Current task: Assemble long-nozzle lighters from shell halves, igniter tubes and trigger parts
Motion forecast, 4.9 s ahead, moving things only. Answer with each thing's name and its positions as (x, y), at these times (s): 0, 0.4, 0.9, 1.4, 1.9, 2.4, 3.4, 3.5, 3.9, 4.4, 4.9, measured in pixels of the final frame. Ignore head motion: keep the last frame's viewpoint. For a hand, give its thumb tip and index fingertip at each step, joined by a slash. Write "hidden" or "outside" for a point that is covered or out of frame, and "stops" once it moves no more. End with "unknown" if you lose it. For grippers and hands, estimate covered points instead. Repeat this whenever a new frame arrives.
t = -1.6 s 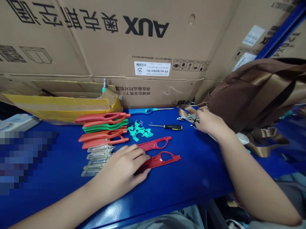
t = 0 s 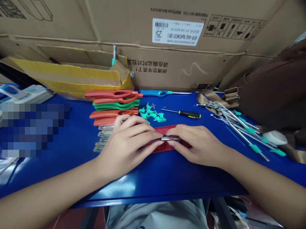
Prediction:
left hand: (160, 141)/(162, 138) (159, 142)/(160, 140) (159, 142)/(160, 141) (159, 142)/(159, 140) (158, 143)/(160, 140) (159, 143)/(160, 140) (158, 145)/(166, 137) (159, 145)/(165, 138) (160, 145)/(163, 141) (161, 146)/(162, 145) (165, 148)/(166, 152)
right hand: (171, 142)/(167, 138) (172, 141)/(170, 140) (172, 141)/(170, 140) (173, 140)/(170, 138) (174, 140)/(172, 139) (173, 141)/(172, 138) (174, 140)/(172, 137) (174, 140)/(172, 137) (174, 141)/(171, 138) (173, 142)/(171, 141) (172, 146)/(171, 144)

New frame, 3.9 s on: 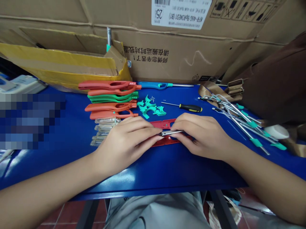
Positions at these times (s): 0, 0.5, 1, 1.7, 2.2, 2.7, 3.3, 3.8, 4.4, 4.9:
metal igniter tube with white wires: (179, 132) (177, 134) (179, 135) (182, 136) (184, 134) (186, 131) (188, 127) (189, 127) (189, 126) (194, 125)
left hand: (160, 139)/(162, 135) (160, 140)/(162, 138) (165, 142)/(165, 146) (169, 150)/(168, 146) (163, 147)/(170, 135) (161, 144)/(166, 132) (156, 144)/(159, 137) (155, 145)/(158, 139) (155, 145)/(158, 139) (152, 142)/(153, 138)
right hand: (174, 135)/(171, 132) (172, 136)/(171, 135) (171, 140)/(170, 138) (171, 144)/(177, 143) (173, 141)/(180, 142) (176, 136)/(182, 138) (180, 135)/(185, 135) (183, 121)/(198, 140) (183, 116)/(197, 135) (187, 130)/(193, 129)

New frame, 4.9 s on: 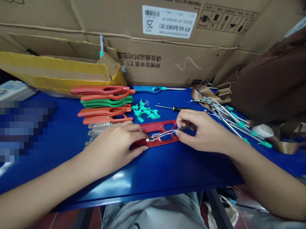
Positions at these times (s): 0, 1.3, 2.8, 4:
metal igniter tube with white wires: (185, 128) (186, 137) (186, 137) (180, 137)
left hand: (146, 145)/(147, 142) (143, 144)/(146, 140) (144, 142)/(147, 140) (138, 141)/(145, 133)
right hand: (180, 133)/(185, 132) (182, 136)/(178, 141) (183, 136)/(177, 141) (172, 138)/(167, 135)

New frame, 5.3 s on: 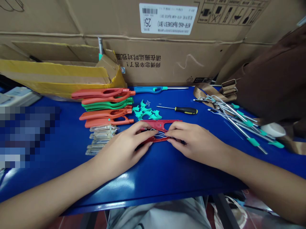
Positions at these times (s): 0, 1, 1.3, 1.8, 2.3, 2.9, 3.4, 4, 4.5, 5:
red lighter shell half: (155, 138) (157, 138) (157, 138) (156, 138) (156, 138) (154, 139) (152, 140) (152, 140) (152, 141) (153, 144)
left hand: (149, 142)/(159, 135) (150, 142)/(160, 135) (150, 142)/(161, 136) (150, 141)/(158, 138) (150, 141)/(156, 140) (149, 141)/(154, 135) (146, 139)/(152, 137) (146, 138)/(152, 136) (150, 139)/(154, 137) (156, 140)/(158, 139)
right hand: (169, 140)/(164, 140) (169, 140)/(163, 141) (169, 140)/(163, 141) (168, 142)/(164, 140) (168, 142)/(166, 141) (166, 142)/(166, 143) (168, 142)/(167, 142) (162, 148)/(167, 145) (161, 143)/(161, 143) (159, 147)/(158, 146)

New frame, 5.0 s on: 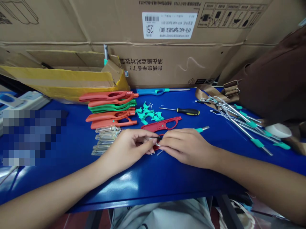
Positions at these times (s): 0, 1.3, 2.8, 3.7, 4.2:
metal igniter tube with white wires: (181, 136) (186, 139) (188, 138) stops
left hand: (159, 141)/(160, 140) (156, 144)/(163, 141) (159, 149)/(159, 137) (155, 151)/(160, 140) (156, 151)/(161, 141)
right hand: (162, 148)/(160, 146) (162, 146)/(163, 141) (165, 141)/(160, 138) (167, 139)/(163, 142) (168, 140)/(165, 143)

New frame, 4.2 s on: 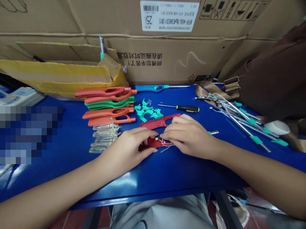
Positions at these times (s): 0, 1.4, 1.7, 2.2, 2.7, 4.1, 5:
metal igniter tube with white wires: (189, 137) (190, 142) (190, 143) (189, 140) (186, 137) (181, 134) (181, 133)
left hand: (155, 148)/(160, 138) (155, 148)/(161, 139) (153, 147)/(160, 139) (153, 146)/(159, 137) (155, 145)/(160, 141) (150, 142)/(155, 142) (153, 145)/(160, 144)
right hand: (167, 137)/(164, 140) (166, 145)/(162, 145) (168, 144)/(161, 141) (170, 144)/(169, 142) (168, 142)/(167, 142) (170, 145)/(164, 140) (169, 140)/(168, 142)

